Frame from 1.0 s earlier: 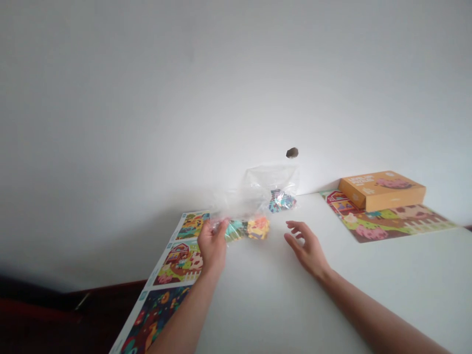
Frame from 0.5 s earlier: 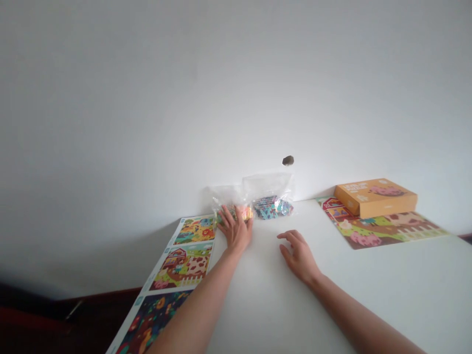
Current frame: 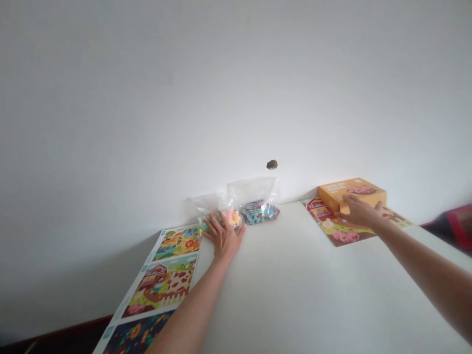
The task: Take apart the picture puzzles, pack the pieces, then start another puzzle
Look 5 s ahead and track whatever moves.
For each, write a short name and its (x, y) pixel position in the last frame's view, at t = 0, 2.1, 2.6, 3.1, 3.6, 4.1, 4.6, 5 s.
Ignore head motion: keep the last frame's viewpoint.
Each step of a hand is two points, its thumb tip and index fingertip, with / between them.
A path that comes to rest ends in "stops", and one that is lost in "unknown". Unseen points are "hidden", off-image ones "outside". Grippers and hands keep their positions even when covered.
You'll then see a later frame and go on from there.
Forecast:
clear bag of yellow and green puzzle pieces: (219, 213) (207, 199) stops
orange cardboard puzzle box: (352, 195) (202, 284) (211, 287) (212, 279) stops
farm picture jigsaw puzzle: (354, 226) (339, 281) (331, 290) (331, 290) (331, 290) (329, 289) (333, 290) (334, 294)
bunch of sky and barn roof puzzle pieces: hidden hidden hidden hidden hidden hidden (272, 250) (296, 255)
left hand: (242, 225)/(220, 213) (170, 227)/(174, 230) (188, 231)/(183, 227) (274, 290)/(286, 277) (264, 272)/(269, 258) (269, 264)/(270, 268) (266, 250)/(271, 252) (279, 260)/(288, 257)
right hand: (337, 210)/(343, 196) (308, 300)/(303, 264) (277, 259)/(276, 248) (268, 264)/(275, 259) (266, 262)/(274, 256) (275, 250)/(284, 254) (301, 240)/(294, 251) (306, 220)/(303, 239)

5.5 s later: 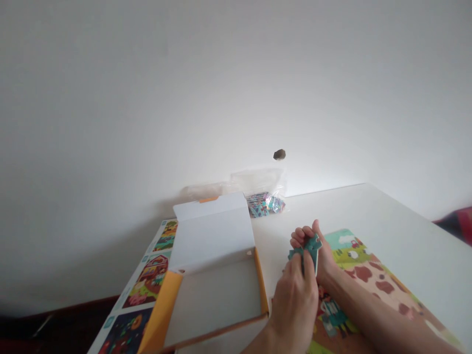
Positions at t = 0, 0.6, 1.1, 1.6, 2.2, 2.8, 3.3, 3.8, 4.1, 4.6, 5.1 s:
farm picture jigsaw puzzle: (344, 297) (344, 297) (344, 297) (344, 297) (344, 297) (343, 300) (344, 302) (344, 302) (344, 303) (338, 290) (336, 287)
bunch of sky and barn roof puzzle pieces: (308, 252) (305, 258) (294, 256) (296, 255) (297, 254) (301, 258) (324, 282) (337, 307) (346, 309) (308, 265) (344, 297)
left hand: (299, 273)/(310, 252) (298, 272)/(298, 248) (300, 265)/(296, 244) (296, 260)/(293, 246) (296, 259)/(293, 246) (302, 267)/(303, 254) (327, 298)/(340, 290) (348, 321)/(355, 317) (341, 315)/(356, 308) (307, 275)/(308, 260) (337, 309)/(341, 289)
right hand: (321, 218)/(313, 239) (323, 227)/(315, 246) (300, 230)/(299, 238) (315, 237)/(312, 228) (318, 241)/(327, 242) (327, 241)/(340, 244) (332, 243)/(347, 246) (331, 238)/(345, 243) (339, 238)/(354, 243) (329, 219)/(344, 228) (375, 222)/(369, 241)

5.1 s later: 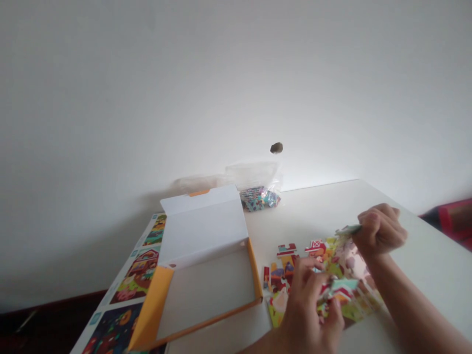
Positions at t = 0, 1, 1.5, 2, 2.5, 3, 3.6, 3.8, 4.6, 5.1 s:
farm picture jigsaw puzzle: (330, 279) (335, 290) (334, 293) (333, 305) (326, 306) stops
bunch of sky and barn roof puzzle pieces: (338, 288) (313, 266) (306, 259) (301, 258) (303, 255) (300, 248) (309, 250) (309, 252) (294, 248) (298, 257)
left hand: (331, 300)/(335, 281) (315, 276)/(321, 262) (304, 269)/(298, 249) (313, 267)/(298, 245) (302, 264)/(301, 247) (291, 255)/(285, 241) (305, 262)/(299, 241) (312, 270)/(305, 240) (293, 253)/(283, 236) (312, 264)/(301, 242)
right hand: (369, 216)/(363, 234) (346, 215)/(351, 235) (344, 216)/(348, 235) (322, 228)/(331, 246) (332, 228)/(335, 245) (334, 208)/(337, 229) (327, 214)/(320, 235) (326, 219)/(315, 239) (296, 234)/(304, 240) (304, 228)/(298, 241)

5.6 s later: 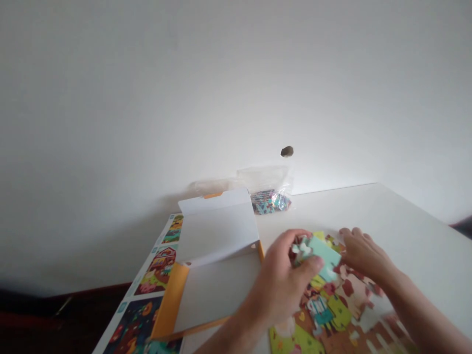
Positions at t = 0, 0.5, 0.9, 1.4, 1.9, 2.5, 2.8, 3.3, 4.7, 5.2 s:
bunch of sky and barn roof puzzle pieces: (316, 256) (238, 270) (248, 275) (271, 267) stops
bunch of green and pink puzzle pieces: hidden hidden hidden hidden hidden hidden hidden hidden (271, 272) (212, 278)
bunch of green and cow-patterned puzzle pieces: hidden hidden (314, 241) (304, 246) (304, 248) (303, 250) (304, 254) (289, 268) (328, 251) (323, 253)
left hand: (307, 252)/(303, 236) (239, 273)/(247, 256) (243, 283)/(244, 260) (255, 290)/(266, 298) (330, 325)/(309, 287) (307, 294)/(310, 281) (300, 299)/(308, 291) (314, 322)/(314, 312) (274, 255)/(272, 243) (222, 267)/(229, 256)
right hand: (327, 247)/(338, 238) (324, 252)/(333, 247) (317, 243)/(324, 247) (300, 246)/(306, 250) (291, 249)/(301, 248) (299, 234)/(310, 242) (300, 240)/(315, 255) (283, 265)/(292, 263) (321, 223)/(324, 245) (317, 224)/(319, 248)

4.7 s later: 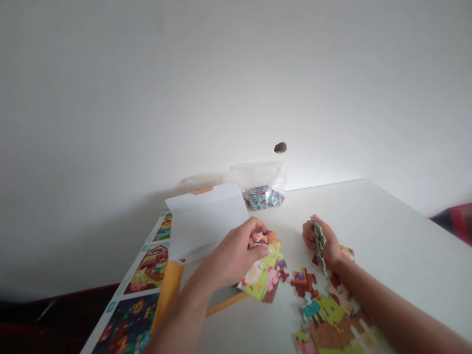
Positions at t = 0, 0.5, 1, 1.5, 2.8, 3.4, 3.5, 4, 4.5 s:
farm picture jigsaw puzzle: (332, 312) (332, 312) (332, 312) (332, 312) (332, 312) (332, 312) (332, 312) (341, 319) (328, 312)
bunch of green and pink puzzle pieces: (264, 265) (205, 274) (216, 286) stops
bunch of green and cow-patterned puzzle pieces: (319, 244) (315, 245) (306, 241) (304, 248) (235, 280) stops
bunch of brown fence puzzle pieces: hidden hidden hidden hidden hidden (350, 243) (354, 248) (338, 261) (347, 287)
left hand: (267, 249)/(265, 237) (215, 263)/(223, 252) (283, 258)/(276, 249) (317, 268)/(309, 253) (310, 341)/(318, 320) (312, 339)/(322, 303) (310, 338)/(322, 300) (302, 335)/(325, 306) (299, 333)/(309, 289)
right hand: (313, 218)/(315, 238) (309, 219)/(311, 241) (309, 219)/(306, 238) (312, 234)/(305, 248) (336, 270)/(328, 236) (341, 244)/(355, 254) (341, 254)/(357, 266) (335, 284)/(337, 263) (344, 286)/(350, 296)

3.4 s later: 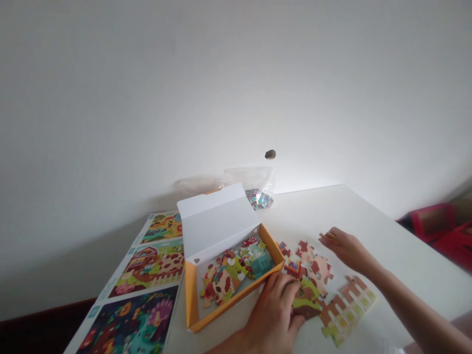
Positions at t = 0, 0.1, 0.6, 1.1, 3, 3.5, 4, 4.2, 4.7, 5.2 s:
farm picture jigsaw puzzle: (324, 288) (324, 288) (320, 289) (308, 284) (293, 257) stops
bunch of brown fence puzzle pieces: (330, 237) (332, 241) (320, 255) (327, 273) (341, 306) (344, 295) (343, 309) (337, 307) (324, 303) (306, 295)
left hand: (298, 322)/(306, 289) (296, 320)/(306, 285) (290, 319)/(309, 289) (286, 318)/(295, 276) (292, 323)/(296, 305) (293, 323)/(297, 308) (293, 314)/(304, 300) (292, 313)/(303, 297) (292, 309)/(302, 294) (290, 306)/(295, 283)
right hand: (322, 238)/(333, 247) (322, 246)/(335, 256) (317, 274)/(320, 256) (324, 273)/(329, 281) (343, 306)/(344, 298) (343, 281)/(349, 279) (345, 310)/(354, 317) (341, 309)/(342, 310) (327, 313)/(331, 316) (322, 315)/(319, 310)

